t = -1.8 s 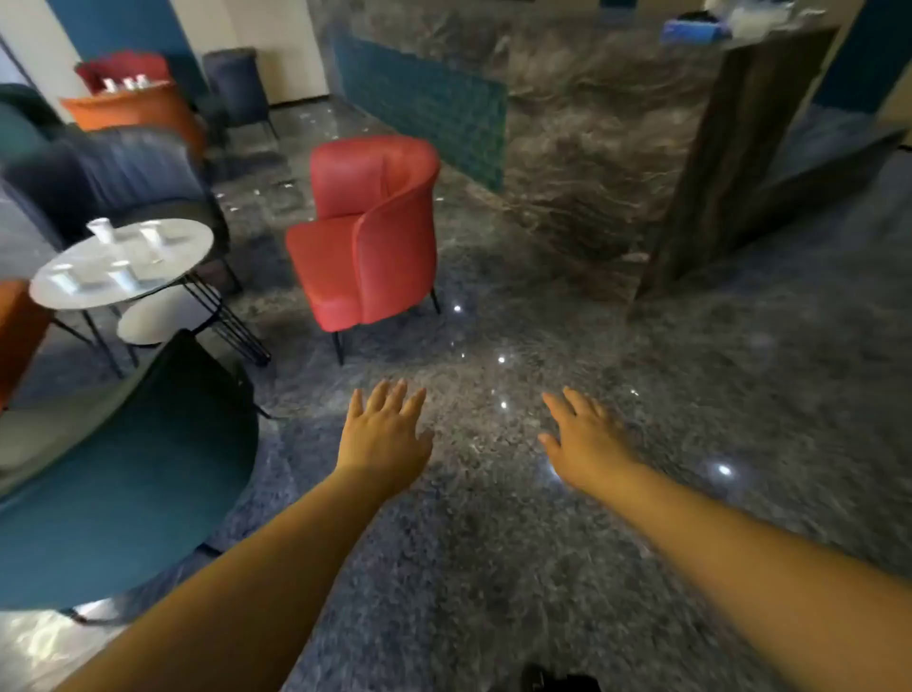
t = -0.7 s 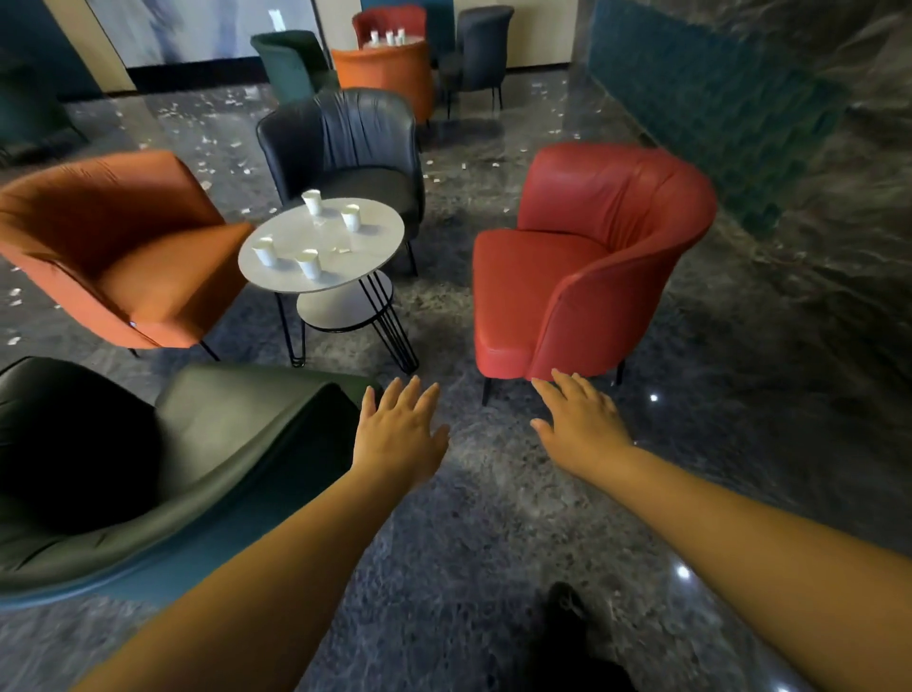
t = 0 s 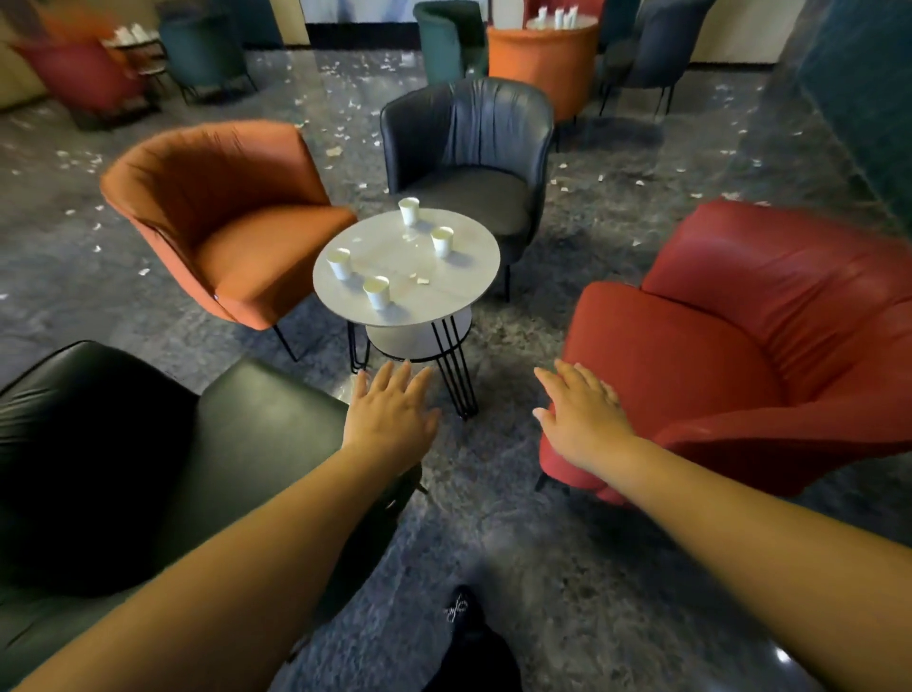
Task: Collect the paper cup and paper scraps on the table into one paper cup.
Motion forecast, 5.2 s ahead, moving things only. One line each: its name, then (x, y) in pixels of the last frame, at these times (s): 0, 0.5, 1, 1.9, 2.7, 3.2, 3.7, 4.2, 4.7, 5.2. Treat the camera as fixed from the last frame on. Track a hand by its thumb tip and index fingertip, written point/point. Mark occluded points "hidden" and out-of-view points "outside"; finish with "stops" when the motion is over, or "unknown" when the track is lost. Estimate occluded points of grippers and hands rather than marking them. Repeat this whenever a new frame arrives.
white paper cup: (376, 293) (376, 293) (376, 293) (380, 291) (441, 234) (437, 238) (434, 240) (444, 229) (450, 216) (430, 208)
white paper cup: (339, 264) (339, 264) (339, 264) (339, 264) (339, 264) (349, 252) (358, 240) (404, 183) (425, 203) (419, 210)
left hand: (438, 402)/(425, 358) (404, 291)/(394, 267) (389, 238)/(376, 224) (384, 298)/(378, 275) (446, 240)/(435, 220) (370, 245)/(346, 227) (365, 250)/(351, 237) (414, 197)/(398, 181) (432, 225)/(424, 206) (412, 243)/(401, 223)
right hand: (536, 406)/(540, 366) (497, 290)/(503, 263) (470, 233)/(471, 215) (438, 251)/(436, 232) (444, 248)/(452, 224) (436, 248)/(430, 226) (431, 249)/(427, 231) (440, 237)/(440, 217) (443, 225)/(448, 201) (422, 217)/(429, 192)

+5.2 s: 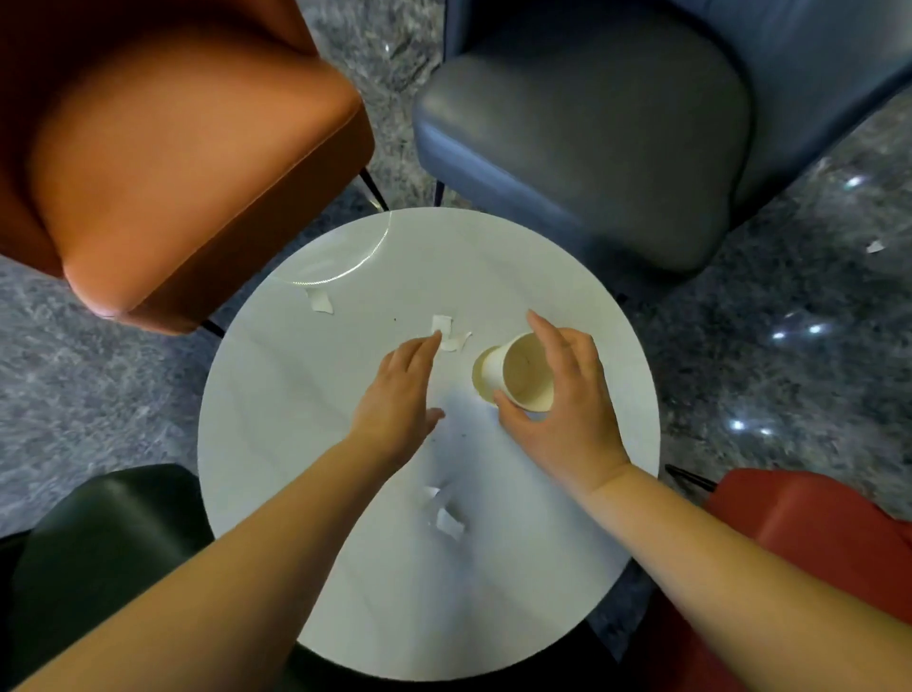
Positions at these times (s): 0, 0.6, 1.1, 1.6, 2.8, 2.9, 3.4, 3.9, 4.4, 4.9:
white paper cup: (522, 371) (506, 381) (495, 351) (512, 345) (464, 352) (469, 358) (484, 393) (497, 422) (498, 442) (509, 449)
white paper scrap: (442, 325) (438, 320) (472, 307) hidden hidden hidden hidden hidden hidden hidden
white paper scrap: (321, 301) (321, 301) (321, 301) (321, 301) (329, 311) (336, 328) (473, 372) hidden hidden hidden
small white paper scrap: (432, 492) (432, 492) (432, 492) (432, 492) (432, 492) (432, 492) (432, 492) (426, 490) (445, 459) hidden
left hand: (447, 405)/(429, 329) (440, 329)/(440, 308) (467, 299)/(461, 302) (458, 341)/(451, 328) (331, 315)/(332, 303) (340, 332)/(337, 327) (445, 394)/(455, 381) (434, 504)/(429, 480) (451, 458)/(436, 460) (433, 521)/(432, 497)
right hand: (490, 397)/(532, 311) (483, 410)/(512, 343) (469, 379)/(506, 306) (487, 375)/(521, 304) (445, 383)/(468, 314) (448, 387)/(474, 317) (462, 428)/(484, 353) (480, 458)/(496, 382) (484, 478)/(495, 400) (495, 486)/(505, 408)

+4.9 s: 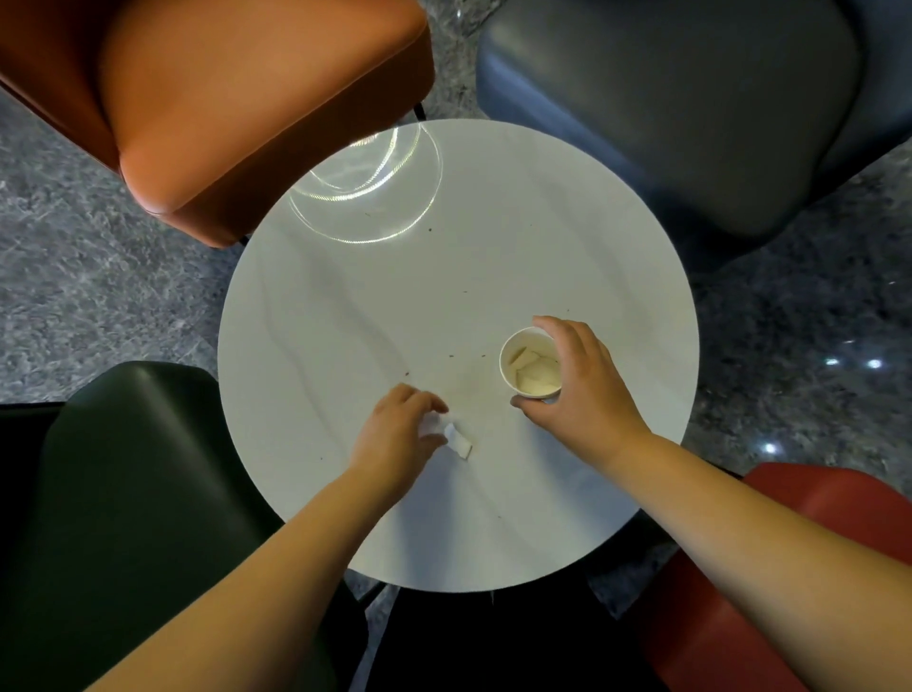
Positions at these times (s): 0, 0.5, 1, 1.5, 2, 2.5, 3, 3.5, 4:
white paper cup: (532, 362) (532, 363) (547, 348) (703, 382) outside outside outside outside outside
white paper scrap: (455, 439) (457, 411) hidden hidden hidden hidden hidden hidden hidden
left hand: (441, 433)/(443, 411) (452, 414)/(444, 418) (484, 322)/(480, 296) (556, 358)/(565, 280) outside outside outside outside outside
right hand: (510, 399)/(534, 320) (513, 400)/(535, 320) (519, 385)/(551, 293) (658, 407)/(742, 319) outside outside outside outside outside

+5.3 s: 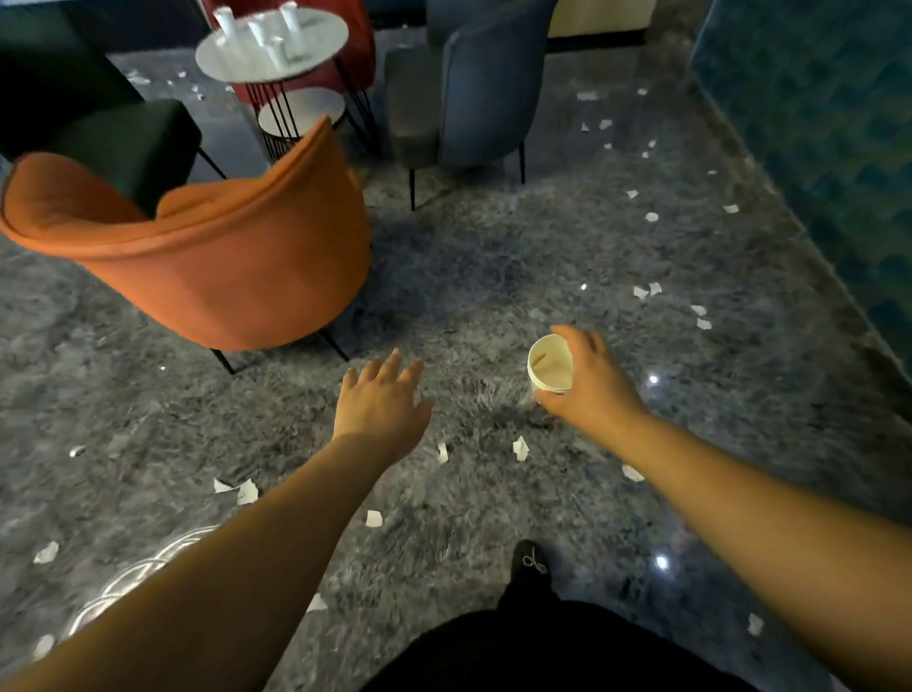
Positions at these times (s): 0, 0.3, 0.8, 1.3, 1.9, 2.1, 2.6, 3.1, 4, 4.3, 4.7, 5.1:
white paper cup: (550, 364) (534, 260) (491, 135) (457, 49) outside outside outside outside outside outside stops
white paper cup: (276, 51) (276, 51) (276, 51) (276, 51) (276, 51) (276, 51) (276, 51) (276, 51) (259, 6) (255, 12) (263, 25) outside
left hand: (432, 392)/(415, 352) (426, 295)/(410, 264) (418, 159)/(408, 137) (397, 72)/(385, 60) (330, 32)/(316, 25) (318, 20)/(306, 15) outside (272, 9)/outside (265, 6)/outside (261, 11)/outside (267, 23)/(252, 15) outside
right hand: (535, 392)/(553, 329) (522, 285)/(534, 230) (478, 156)/(491, 109) (449, 67)/(454, 30) (377, 12)/outside outside outside outside outside (301, 1)/outside stops

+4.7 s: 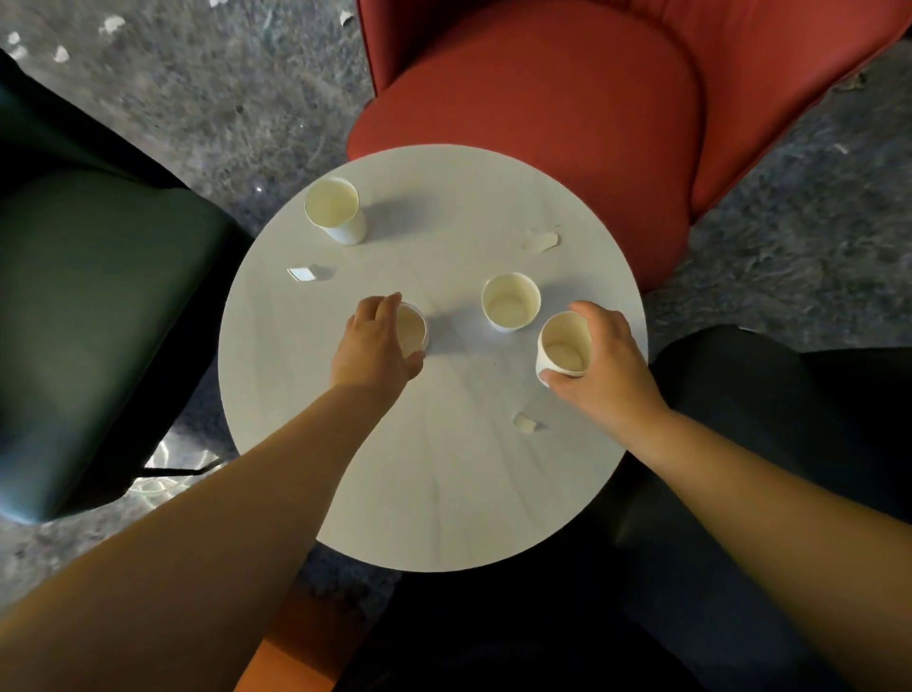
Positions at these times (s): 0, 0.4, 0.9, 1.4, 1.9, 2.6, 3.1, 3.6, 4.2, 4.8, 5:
white paper cup: (564, 345) (576, 342) (589, 309) (504, 296) (508, 300) (506, 276) (458, 291) (480, 299) (502, 325) (499, 331) (526, 329)
white paper cup: (409, 330) (487, 283) (509, 305) hidden hidden hidden hidden hidden hidden hidden hidden
white paper cup: (335, 208) (335, 208) (335, 208) (335, 208) (380, 227) (451, 297) (417, 304) (417, 304) hidden hidden hidden
white paper scrap: (327, 437) (327, 437) (327, 437) (327, 437) (327, 437) (327, 437) (327, 437) (329, 434) (341, 420) hidden hidden
left hand: (420, 351)/(392, 290) (505, 312)/(471, 238) (507, 338)/(499, 254) (369, 253)/(332, 189) (384, 261)/(370, 212) (469, 335)/(458, 260) (339, 386)/(326, 349) (335, 437)/(317, 401) (336, 420)/(342, 414) (462, 328)/(470, 310) (471, 379)/(473, 366)
right hand: (540, 375)/(569, 308) (547, 368)/(584, 302) (556, 334)/(604, 264) (485, 323)/(506, 256) (490, 326)/(514, 257) (471, 314)/(517, 213) (442, 328)/(456, 238) (470, 336)/(477, 245) (497, 357)/(490, 275) (492, 361)/(492, 282) (517, 359)/(521, 278)

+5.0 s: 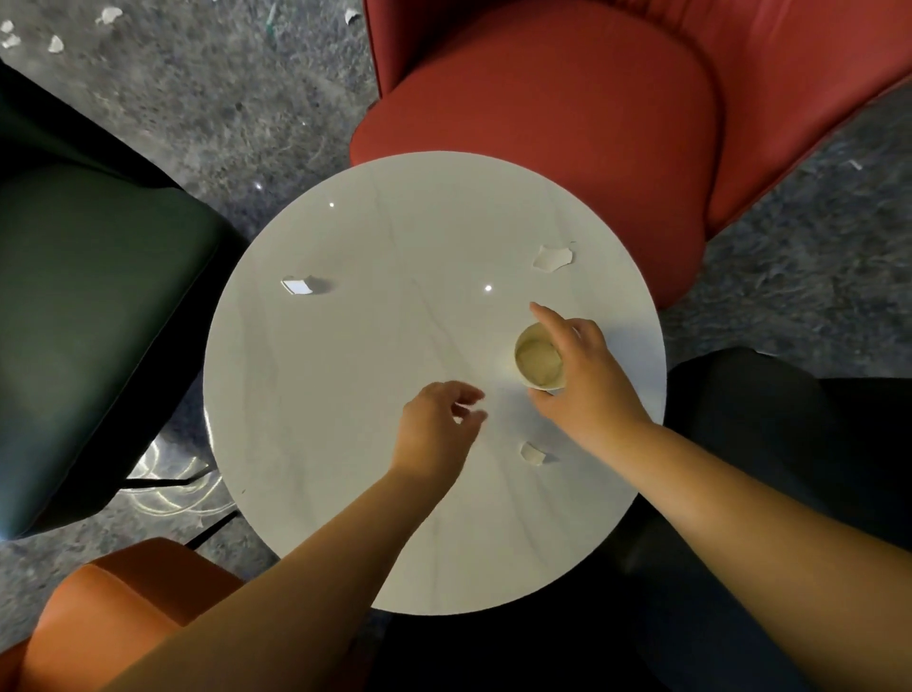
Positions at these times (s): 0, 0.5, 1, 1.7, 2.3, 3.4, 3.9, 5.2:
white paper cup: (540, 357) (579, 359) (574, 349) (601, 313) (605, 312) (441, 331) (428, 341) (205, 334)
white paper scrap: (533, 454) (525, 451) (523, 385) hidden hidden hidden hidden hidden
white paper scrap: (553, 257) (553, 257) (553, 257) (553, 257) (544, 261) (447, 339) (433, 350) hidden
white paper scrap: (296, 285) (296, 285) (296, 285) (296, 285) (296, 285) (311, 298) (381, 306) hidden
left hand: (479, 409)/(480, 394) (530, 447)/(525, 433) (516, 383)/(505, 388) (541, 260)/(537, 245) (543, 262)/(536, 253) (312, 301)/(309, 282) (388, 301)/(385, 303) (79, 409)/(78, 354)
right hand: (529, 388)/(537, 302) (558, 395)/(587, 316) (556, 380)/(579, 301) (581, 345)/(613, 270) (584, 343)/(615, 267) (425, 367)/(444, 289) (414, 374)/(429, 295) (182, 385)/(206, 284)

